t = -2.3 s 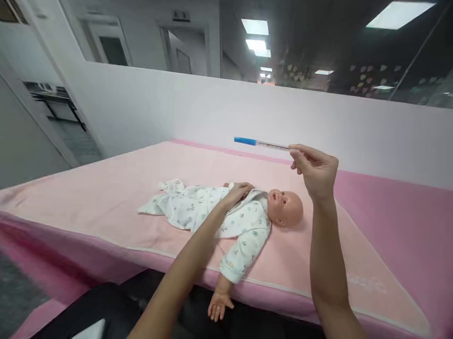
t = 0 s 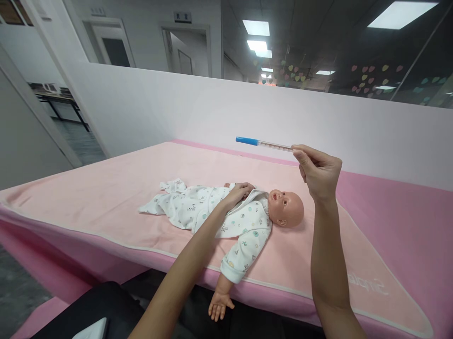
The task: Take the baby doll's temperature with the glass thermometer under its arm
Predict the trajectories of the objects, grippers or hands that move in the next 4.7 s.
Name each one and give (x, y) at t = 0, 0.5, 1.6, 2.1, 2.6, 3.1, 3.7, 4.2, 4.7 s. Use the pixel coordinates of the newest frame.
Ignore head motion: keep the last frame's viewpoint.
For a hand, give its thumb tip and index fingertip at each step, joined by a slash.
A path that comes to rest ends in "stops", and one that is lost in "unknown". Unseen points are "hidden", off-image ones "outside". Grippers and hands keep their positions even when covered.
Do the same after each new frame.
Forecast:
glass thermometer with blue end: (265, 144) (265, 151) (294, 246) stops
left hand: (255, 189)/(256, 191) (254, 187)/(253, 190) (256, 192)/(259, 192) (255, 193)/(257, 192) (256, 201)/(258, 200) stops
right hand: (295, 151)/(291, 149) (294, 158)/(290, 154) (313, 264)/(308, 269) (256, 203)/(254, 202) (260, 203)/(255, 199) stops

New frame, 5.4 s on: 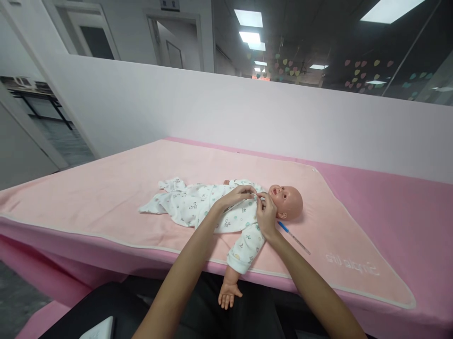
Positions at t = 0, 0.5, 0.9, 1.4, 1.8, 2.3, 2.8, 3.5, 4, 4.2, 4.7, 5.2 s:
left hand: (254, 197)/(259, 197) (254, 200)/(256, 196) (255, 199)/(255, 194) (252, 196)/(256, 195) (240, 205)/(244, 195) (214, 198)/(223, 198) (229, 204)/(237, 198) (223, 201)/(227, 202) (235, 206)/(239, 199) (235, 206)/(238, 199) (236, 207)/(240, 201) (233, 206)/(238, 204)
right hand: (260, 198)/(255, 197) (261, 198)/(255, 197) (258, 200)/(254, 196) (263, 196)/(260, 197) (250, 205)/(243, 203) (245, 203)/(240, 201) (243, 203)/(241, 199) (244, 201)/(240, 199) (243, 201)/(240, 202) stops

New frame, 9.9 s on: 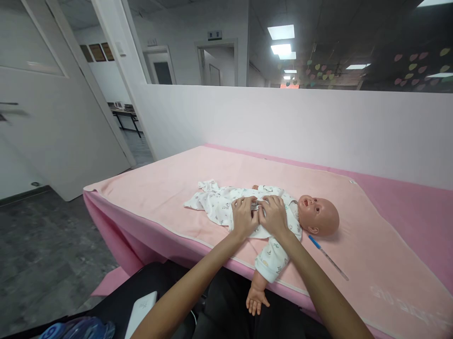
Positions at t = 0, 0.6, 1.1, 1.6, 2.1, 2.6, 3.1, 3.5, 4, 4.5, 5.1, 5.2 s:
left hand: (254, 209)/(257, 202) (253, 209)/(256, 205) (253, 208)/(255, 205) (255, 208)/(256, 207) (254, 208)/(254, 205) (255, 207)/(254, 207) (249, 207)/(255, 206) (248, 207)/(256, 206) (249, 208)/(254, 207) (250, 206)/(248, 209) (240, 196)/(236, 198) (241, 196)/(238, 196)

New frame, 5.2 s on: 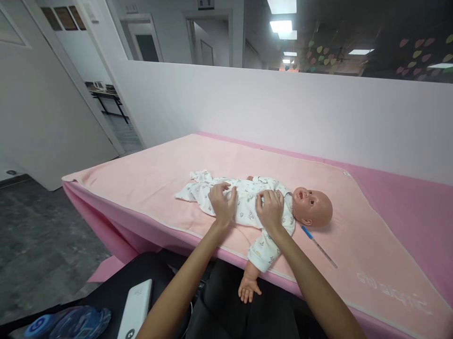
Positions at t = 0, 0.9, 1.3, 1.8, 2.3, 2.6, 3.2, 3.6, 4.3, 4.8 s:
left hand: (235, 188)/(231, 189) (244, 196)/(244, 196) (236, 191)/(234, 198) (236, 191)/(235, 197) (234, 188)/(233, 196) (237, 188)/(236, 194) (237, 190)/(237, 197) (236, 192)/(239, 186) (230, 193)/(237, 187) (231, 193)/(237, 191)
right hand: (261, 196)/(258, 198) (262, 194)/(260, 196) (270, 197)/(262, 191) (268, 198)/(260, 193) (268, 197)/(259, 195) (267, 197)/(259, 196) (261, 200)/(260, 201) (261, 199)/(259, 201) (285, 218)/(284, 211) (339, 266)/(336, 266)

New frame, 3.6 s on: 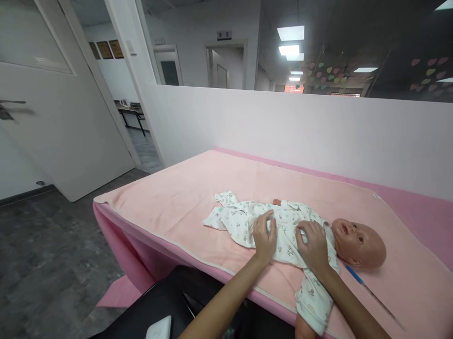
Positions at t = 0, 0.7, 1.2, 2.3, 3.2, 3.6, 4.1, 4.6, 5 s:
glass thermometer with blue end: (373, 296) (373, 296) (377, 297) (381, 277) (373, 271) (372, 271) (370, 268) (369, 266) (368, 264)
left hand: (273, 221)/(274, 213) (264, 221)/(271, 215) (264, 220)/(270, 218) (264, 221)/(271, 221) stops
right hand: (299, 230)/(297, 232) (335, 257)/(331, 249) (411, 327)/(403, 324) (388, 281)/(385, 283) (372, 280)/(369, 282) (372, 279)/(369, 283) (371, 279)/(367, 281) (364, 282)/(362, 285) (363, 282)/(361, 283)

